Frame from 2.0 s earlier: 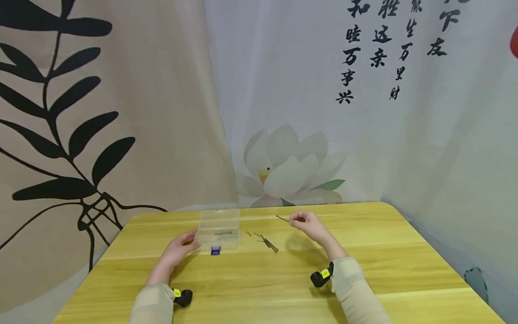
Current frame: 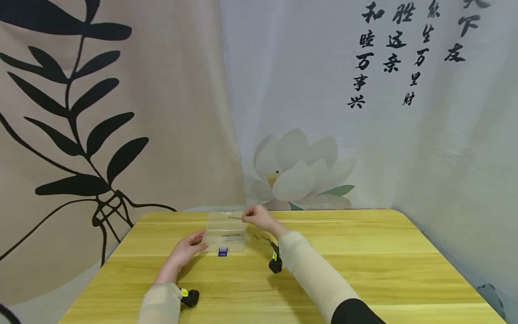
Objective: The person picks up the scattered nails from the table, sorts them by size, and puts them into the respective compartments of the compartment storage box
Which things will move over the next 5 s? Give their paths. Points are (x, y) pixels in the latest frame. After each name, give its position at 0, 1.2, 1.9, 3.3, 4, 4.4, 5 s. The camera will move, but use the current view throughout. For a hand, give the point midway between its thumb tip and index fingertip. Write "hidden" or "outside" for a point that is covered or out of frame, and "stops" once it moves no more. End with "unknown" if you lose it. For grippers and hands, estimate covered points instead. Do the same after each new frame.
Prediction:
long dark nail: (236, 218) (227, 230) hidden hidden hidden hidden hidden
right hand: (238, 219) (233, 233) (234, 229) (278, 243) (279, 250) stops

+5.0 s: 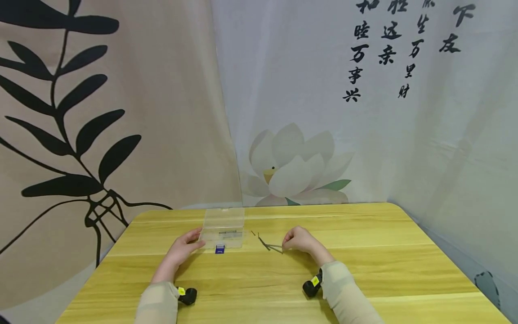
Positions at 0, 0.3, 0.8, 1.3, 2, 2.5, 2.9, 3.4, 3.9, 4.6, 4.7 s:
long dark nail: (274, 246) (275, 247) (276, 244) (277, 233) (281, 222) (279, 220) (270, 216) (256, 215) (242, 217) (228, 226) (227, 227)
right hand: (279, 247) (280, 247) (282, 246) (281, 235) (284, 225) (281, 223) (272, 220) (258, 218) (245, 219) (234, 228) (233, 228)

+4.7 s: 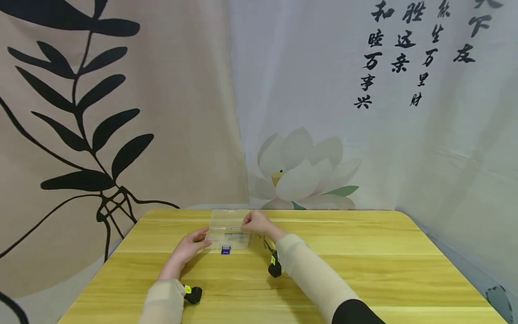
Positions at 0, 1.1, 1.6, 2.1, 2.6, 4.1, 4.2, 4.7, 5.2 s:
right hand: (241, 229) (235, 231) (250, 229) (269, 237) (281, 247) (282, 257) (283, 257) (284, 256) (285, 250)

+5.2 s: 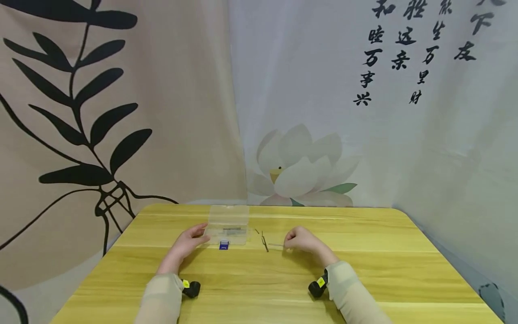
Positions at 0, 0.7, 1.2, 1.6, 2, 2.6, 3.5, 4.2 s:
long dark nail: (276, 245) (276, 225) (277, 214) (268, 213) (256, 213) (243, 215) (236, 225) hidden
right hand: (282, 247) (280, 226) (280, 216) (271, 215) (258, 214) (247, 217) (240, 227) (243, 227)

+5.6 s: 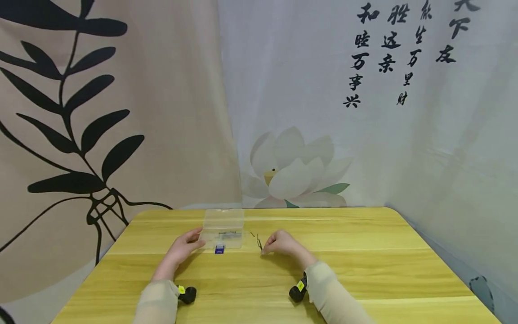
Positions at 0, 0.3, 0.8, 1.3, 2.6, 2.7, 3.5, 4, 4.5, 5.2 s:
long dark nail: (260, 245) (260, 245) (259, 247) (259, 248) (270, 238) (270, 238) (271, 237) (271, 237) (271, 233) (269, 226)
right hand: (260, 252) (258, 253) (259, 254) (262, 253) (277, 243) (277, 243) (276, 242) (276, 242) (276, 239) (273, 231)

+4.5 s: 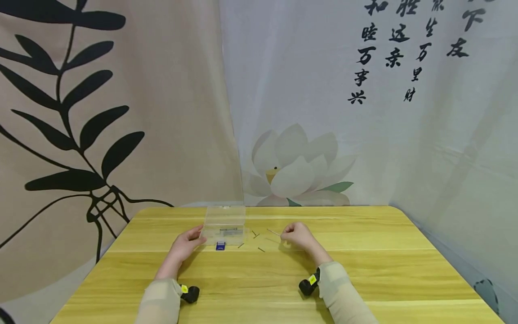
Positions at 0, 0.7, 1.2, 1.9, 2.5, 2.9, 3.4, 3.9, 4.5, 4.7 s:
long dark nail: (274, 231) (271, 224) (258, 216) (234, 223) (230, 229) hidden hidden hidden hidden hidden
right hand: (278, 237) (276, 230) (264, 220) (239, 225) (234, 228) (244, 227) (255, 246) (257, 252) stops

